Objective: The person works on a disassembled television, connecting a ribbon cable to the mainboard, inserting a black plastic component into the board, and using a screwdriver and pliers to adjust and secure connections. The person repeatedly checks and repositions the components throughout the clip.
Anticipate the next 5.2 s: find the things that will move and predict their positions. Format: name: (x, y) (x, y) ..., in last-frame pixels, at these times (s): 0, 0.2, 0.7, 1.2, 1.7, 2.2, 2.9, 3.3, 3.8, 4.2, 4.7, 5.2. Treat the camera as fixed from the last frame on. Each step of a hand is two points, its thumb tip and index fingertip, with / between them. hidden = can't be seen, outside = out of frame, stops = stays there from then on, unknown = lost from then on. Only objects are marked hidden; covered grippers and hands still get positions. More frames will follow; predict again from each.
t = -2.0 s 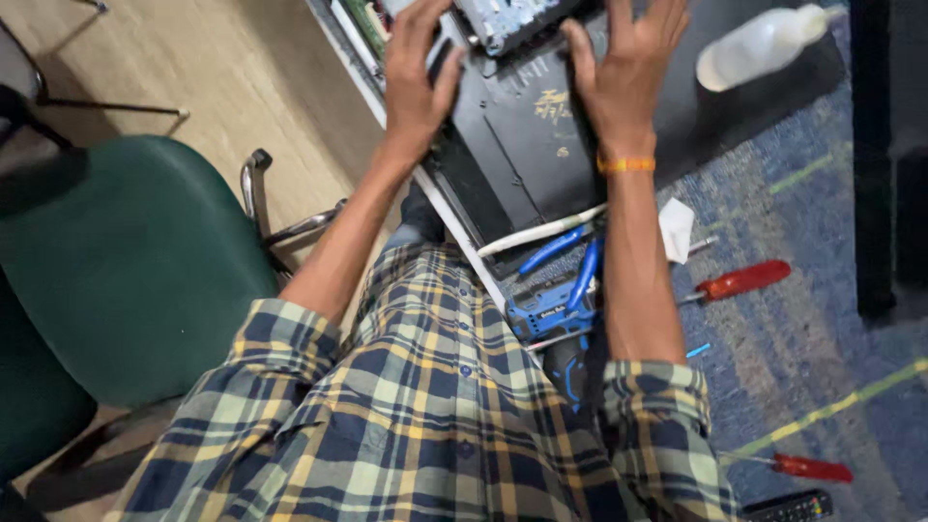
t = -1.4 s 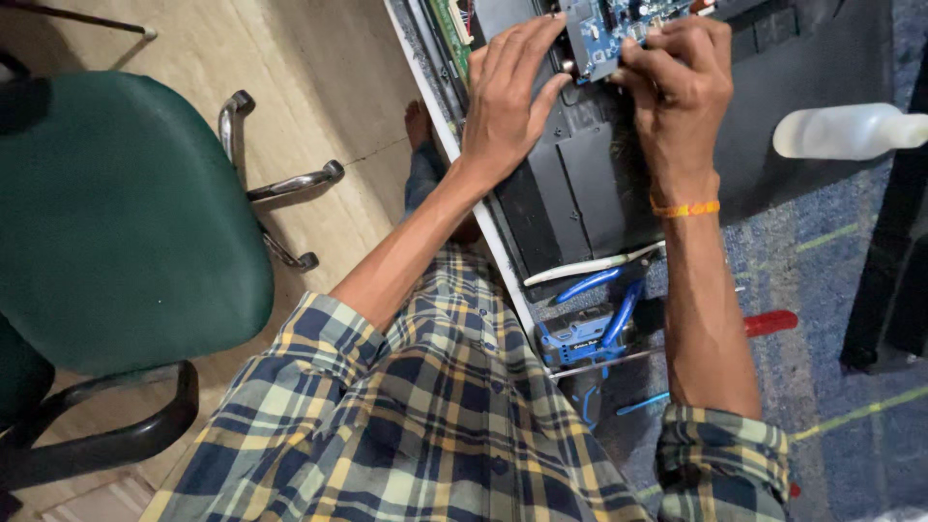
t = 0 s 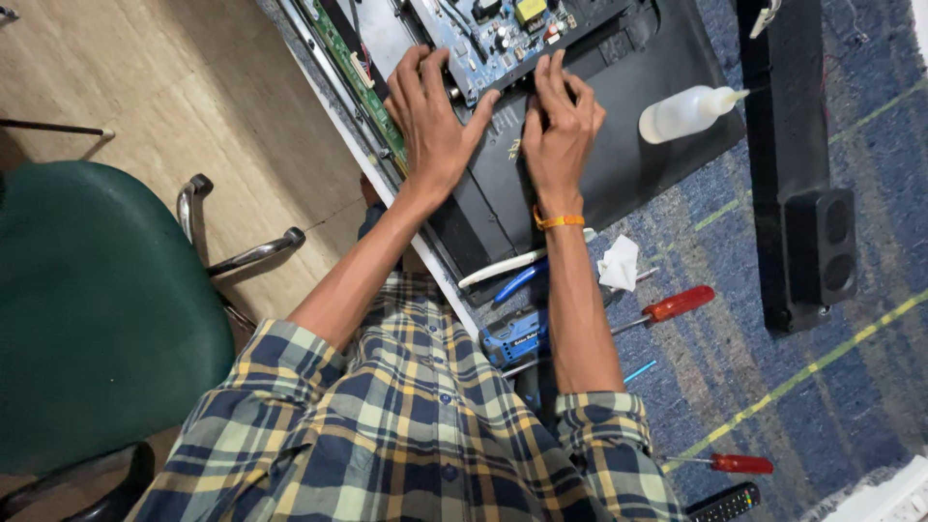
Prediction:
black plastic bracket strip: (551, 51) (567, 31) outside outside outside outside outside outside outside outside outside outside
blue TV mainboard: (500, 32) (505, 4) outside outside outside outside outside outside outside outside outside outside
left hand: (495, 96)/(447, 50) (513, 87)/(500, 42) (498, 20)/outside outside outside outside outside outside outside outside outside outside
right hand: (533, 106)/(543, 55) (537, 105)/(542, 52) (535, 10)/outside outside outside outside outside outside outside outside outside outside

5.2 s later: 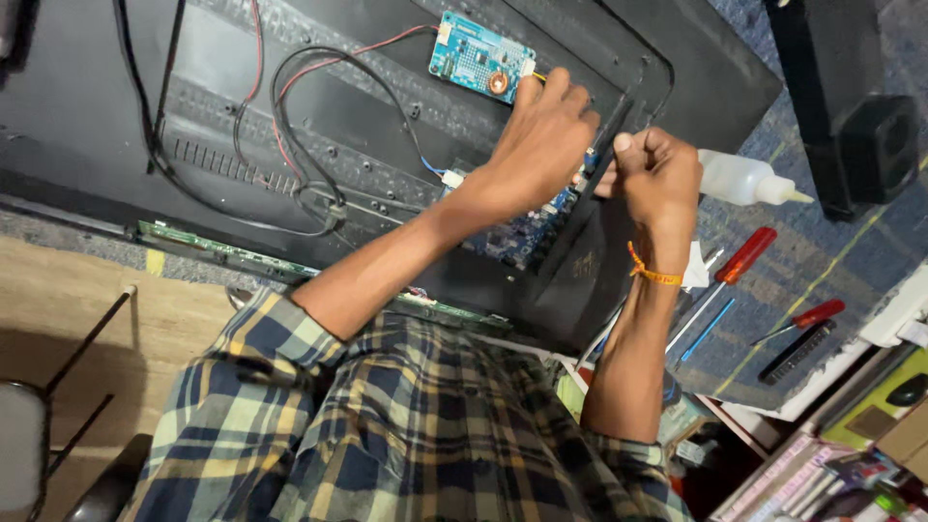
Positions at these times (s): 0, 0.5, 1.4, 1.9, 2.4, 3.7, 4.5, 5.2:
black plastic bracket strip: (587, 188) (588, 206) (572, 228) (560, 240) (557, 242) (588, 243) (585, 284) (580, 282)
blue TV mainboard: (525, 223) (518, 224) (501, 224) (492, 224) (496, 259) (556, 239) (554, 261) (555, 270)
left hand: (578, 142)/(581, 131) (572, 157)/(574, 146) (561, 166)/(556, 158) (554, 166)/(548, 160) (574, 222)/(565, 202) (590, 269)/(570, 260) (548, 299)/(542, 290) (542, 293)/(547, 288)
right hand: (617, 129)/(615, 156) (572, 245)/(576, 223) (511, 304)/(525, 296) (508, 302)/(514, 308) (519, 316)/(519, 303) (555, 297)/(549, 290) (592, 280)/(593, 280) (588, 273)/(588, 272)

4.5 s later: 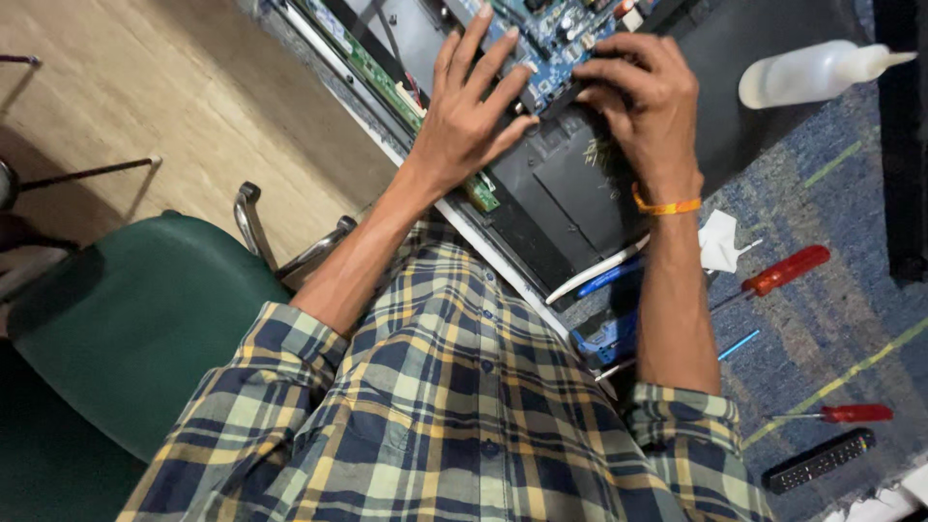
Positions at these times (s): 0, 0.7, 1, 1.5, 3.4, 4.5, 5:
black plastic bracket strip: (576, 88) (570, 95) (564, 93) (614, 64) (606, 83) (599, 98) (621, 81)
blue TV mainboard: (548, 36) (546, 57) (545, 65) (560, 40) (567, 56) (563, 72) (576, 56)
left hand: (526, 124)/(522, 74) (522, 117)/(528, 68) (524, 123)/(524, 71) (557, 119)/(551, 97) (569, 120)/(559, 104) (561, 145)/(559, 111) (579, 139)/(560, 111)
right hand: (585, 95)/(587, 71) (584, 91)/(584, 63) (592, 86)/(581, 57) (672, 63)/(691, 26) unknown

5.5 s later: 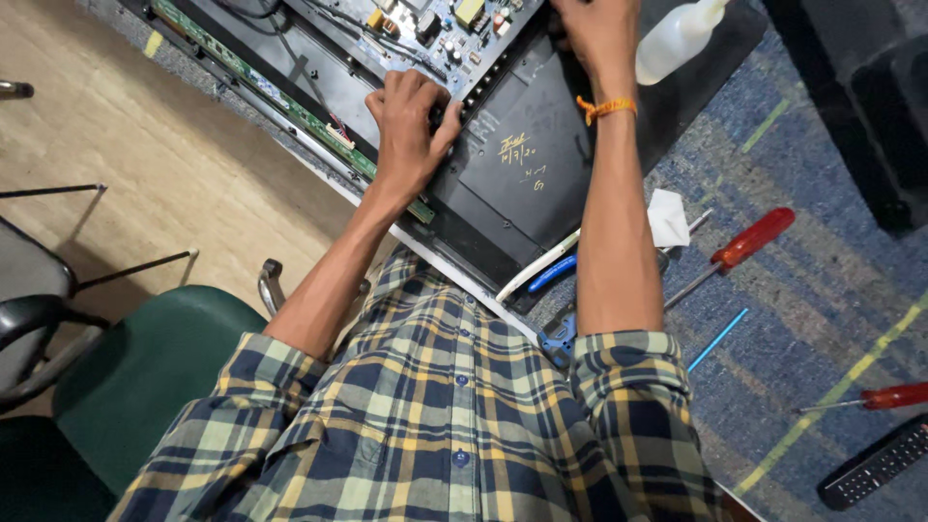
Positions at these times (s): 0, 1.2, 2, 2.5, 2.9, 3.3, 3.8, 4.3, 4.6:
black plastic bracket strip: (508, 51) (482, 60) (463, 45) outside outside outside outside outside outside
blue TV mainboard: (450, 32) (437, 45) (419, 29) outside (407, 40) (426, 55) stops
left hand: (461, 109)/(445, 105) (417, 108)/(418, 93) (409, 105)/(403, 80) (360, 66)/(357, 35) outside outside outside stops

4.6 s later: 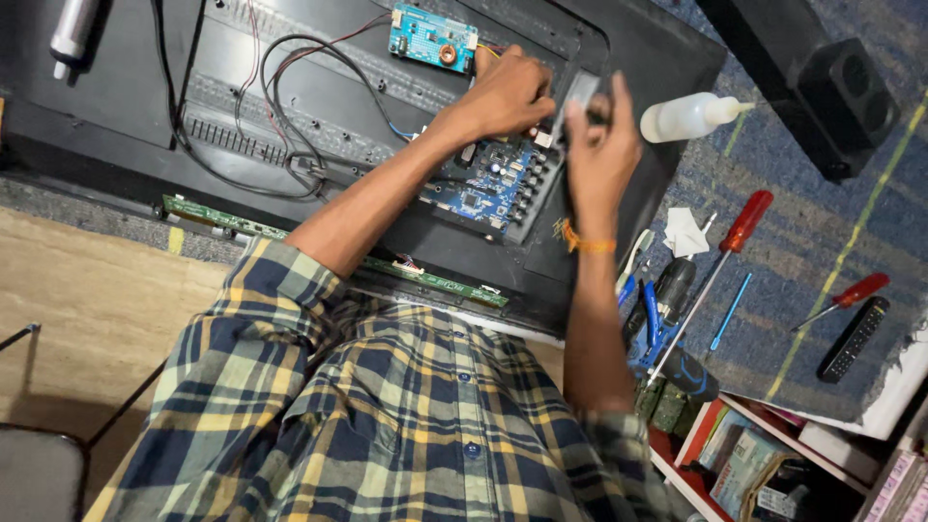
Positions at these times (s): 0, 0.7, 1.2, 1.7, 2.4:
black plastic bracket strip: (552, 162) (574, 196) stops
long red-handled screwdriver: (716, 264) (716, 264) (719, 255) (918, 311) (711, 231)
left hand: (547, 104)/(530, 104) (532, 119)/(535, 103) (463, 169)/(460, 151) (499, 210)/(505, 197) (534, 245)/(544, 229)
right hand: (571, 108)/(615, 79) (589, 220)/(606, 203) (702, 269)/(728, 268) (904, 324)/(911, 299) (673, 246)/(676, 228)

